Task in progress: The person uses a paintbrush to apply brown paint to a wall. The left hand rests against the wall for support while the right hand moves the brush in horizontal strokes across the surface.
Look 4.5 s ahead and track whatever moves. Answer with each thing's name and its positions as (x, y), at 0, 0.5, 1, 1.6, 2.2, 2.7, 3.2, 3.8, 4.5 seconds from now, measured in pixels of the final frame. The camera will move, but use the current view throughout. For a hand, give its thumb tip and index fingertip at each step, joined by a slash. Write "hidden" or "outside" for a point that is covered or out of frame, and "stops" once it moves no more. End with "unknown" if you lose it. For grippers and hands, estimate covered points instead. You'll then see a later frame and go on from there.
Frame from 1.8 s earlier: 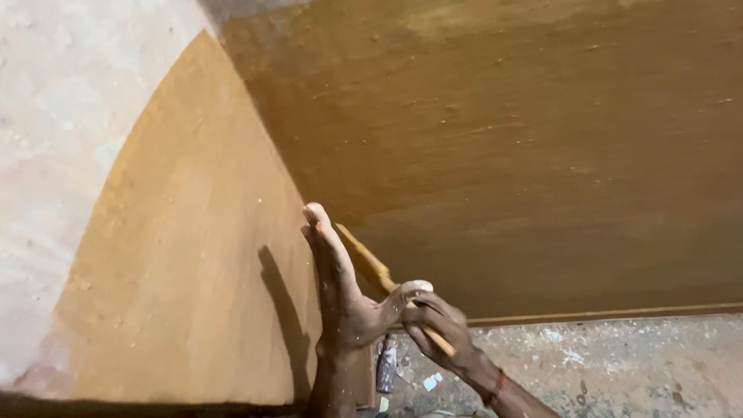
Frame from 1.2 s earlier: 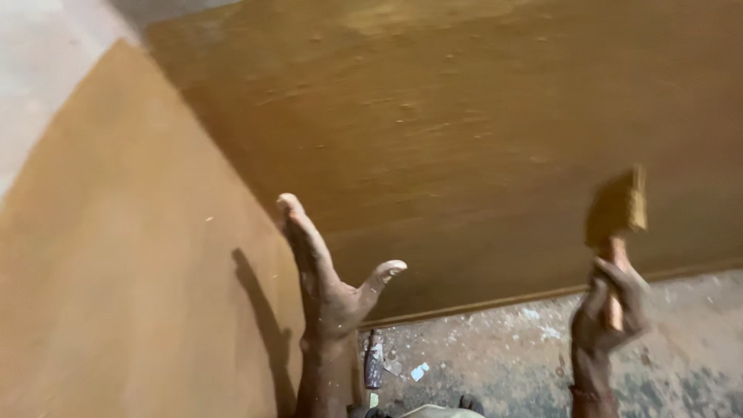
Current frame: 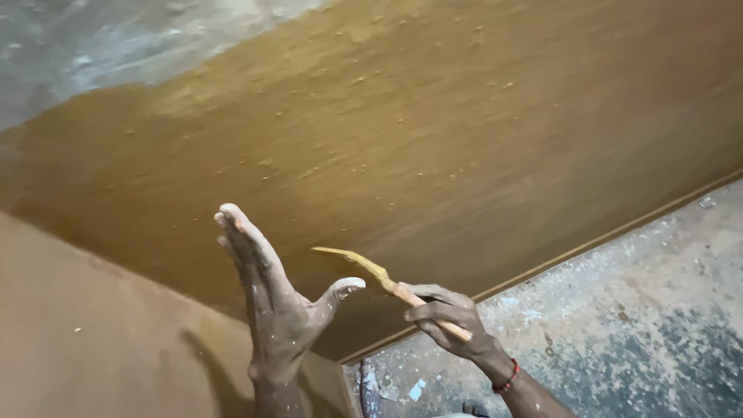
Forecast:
wide paintbrush with wooden handle: (381, 276) (627, 182) (497, 199) (502, 204) outside (663, 87) (695, 94) outside (725, 150)
left hand: (359, 283)/(238, 217) (416, 265)/(325, 196) (453, 238)/(384, 155) (504, 220)/(448, 112) (514, 200)/(456, 97) (556, 184)/(508, 68) (583, 183)/(549, 62) (588, 192)/(561, 85) (630, 195)/(616, 86)
right hand: (416, 317)/(414, 313) (610, 218)/(609, 212) (515, 237)/(515, 234) (537, 251)/(531, 249) outside (703, 146)/(686, 142) (707, 152)/(701, 154) outside outside

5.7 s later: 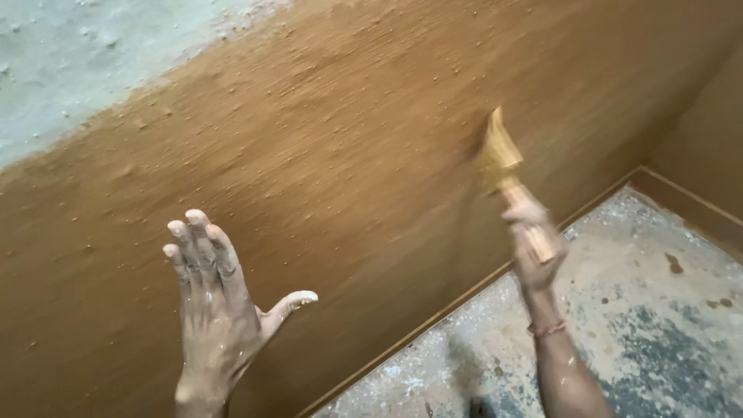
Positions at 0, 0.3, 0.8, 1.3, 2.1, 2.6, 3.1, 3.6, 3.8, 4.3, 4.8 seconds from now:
wide paintbrush with wooden handle: (505, 174) (334, 296) (577, 127) (309, 286) (475, 68) (530, 11) (477, 81) (633, 29) (666, 25) (450, 173) (569, 113)
left hand: (312, 300)/(207, 230) (309, 289)/(194, 218) (289, 287)/(161, 227) (284, 294)/(123, 218) (262, 202)/(117, 85) (300, 98)/outside (325, 79)/outside (357, 99)/outside (358, 100)/(293, 3) (400, 90)/outside (375, 106)/(303, 18)
right hand: (518, 222)/(514, 218) (390, 332)/(382, 331) (577, 169)/(575, 167) (367, 325)/(359, 321) (496, 127)/(486, 125) (569, 63)/(565, 66) (517, 144)/(503, 142) (651, 77)/(645, 76) (665, 69)/(661, 66) (487, 214)/(483, 210) (573, 151)/(574, 150)

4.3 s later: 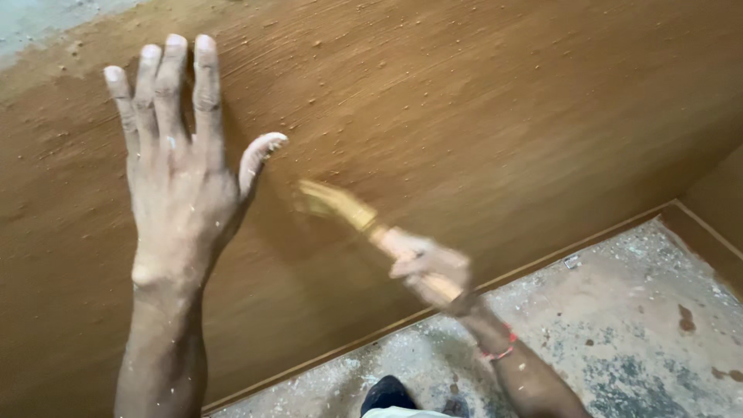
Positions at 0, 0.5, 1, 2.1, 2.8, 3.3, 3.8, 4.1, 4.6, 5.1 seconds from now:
wide paintbrush with wooden handle: (369, 225) (519, 168) (426, 234) (641, 141) (631, 103) (396, 193) (669, 25) (464, 118) (416, 179) (548, 138)
left hand: (279, 143)/(201, 43) (237, 162)/(136, 68) (227, 178)/(117, 95) (272, 162)/(190, 86) (303, 150)/(186, 55) (362, 208)/(261, 94) (303, 218)/(191, 132) (317, 223)/(208, 128) (342, 242)/(236, 150) (392, 247)/(333, 158)
right hand: (405, 275)/(399, 270) (521, 211)/(522, 210) (455, 275)/(451, 269) (644, 187)/(646, 186) (654, 151)/(650, 152) (455, 249)/(447, 241) (680, 79)/(680, 78) (484, 184)/(484, 186) (458, 221)/(454, 217) (559, 191)/(562, 187)

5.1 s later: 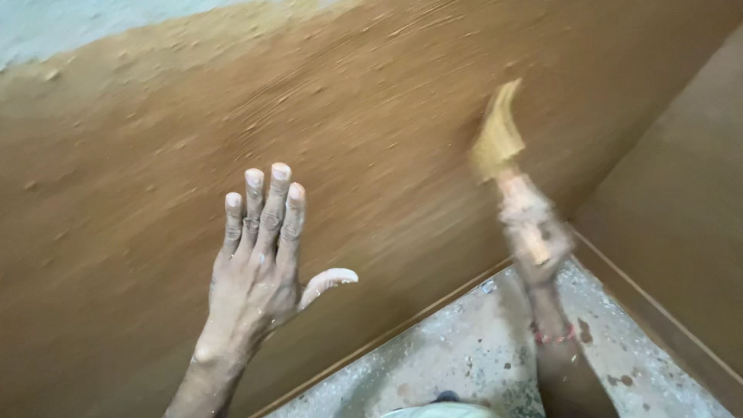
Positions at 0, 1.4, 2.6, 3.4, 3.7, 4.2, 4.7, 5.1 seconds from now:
wide paintbrush with wooden handle: (502, 165) (548, 181) (635, 99) (676, 53) (648, 36) (439, 139) (658, 48) (389, 212)
left hand: (353, 278)/(290, 184) (472, 219)/(439, 112) (423, 174)/(370, 66) (432, 159)/(374, 45) (448, 143)/(389, 29) (492, 179)/(427, 66) (429, 190)/(357, 90) (412, 213)/(331, 110)
right hand: (512, 216)/(515, 213) (573, 220)/(573, 219) (631, 143)/(637, 143) (692, 99)/(693, 104) (652, 78)/(659, 85) (488, 178)/(487, 176) (654, 95)/(663, 100) (428, 249)/(431, 243)

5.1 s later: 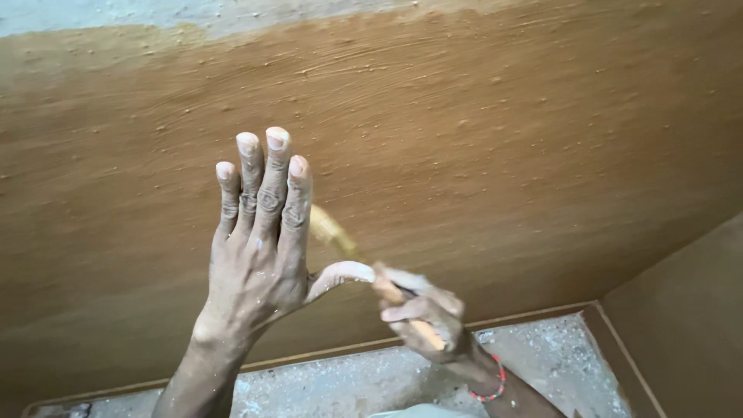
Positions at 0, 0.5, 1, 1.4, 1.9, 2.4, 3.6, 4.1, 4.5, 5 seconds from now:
wide paintbrush with wooden handle: (360, 260) (625, 227) (400, 272) (669, 239) (447, 239) (737, 182) (712, 122) (732, 126) outside outside
left hand: (367, 276)/(294, 161) (353, 265)/(290, 155) (388, 260)/(347, 143) (408, 252)/(374, 139) (417, 241)/(389, 132) (425, 227)/(391, 112) (492, 201)/(476, 83) (554, 237)/(554, 128) (588, 239)/(585, 135) (664, 280)/(674, 190)
right hand: (388, 310)/(392, 306) (619, 279)/(626, 286) (427, 324)/(436, 327) (653, 278)/(662, 284) (474, 292)/(482, 296) (710, 222)/(721, 229) (700, 185)/(715, 191) outside outside outside

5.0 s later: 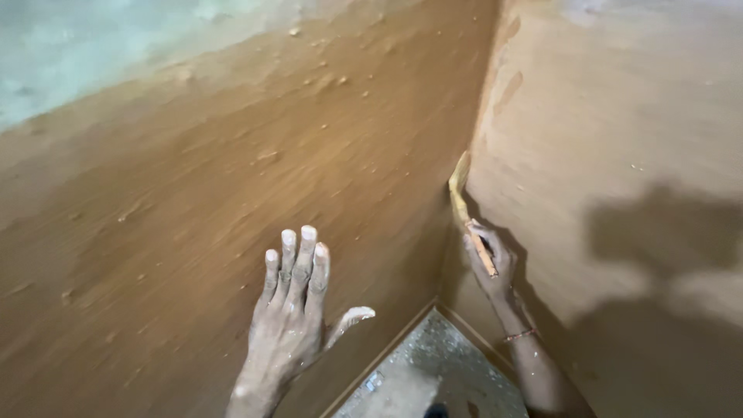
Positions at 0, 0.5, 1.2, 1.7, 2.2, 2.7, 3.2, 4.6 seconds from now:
wide paintbrush with wooden handle: (462, 211) (525, 266) (482, 270) (476, 244) (416, 261) (354, 265) (463, 204) (263, 252)
left hand: (365, 313)/(316, 244) (428, 309)/(389, 243) (421, 306)/(375, 255) (387, 300)/(337, 253) (335, 315)/(275, 271) (311, 299)/(249, 257) (251, 315)/(187, 270) (176, 315)/(89, 265)
right hand: (469, 236)/(476, 227) (590, 303)/(563, 279) (536, 312)/(518, 289) (487, 282)/(493, 259) (437, 293)/(433, 268) (384, 299)/(372, 273) (461, 239)/(474, 218) (308, 287)/(297, 255)

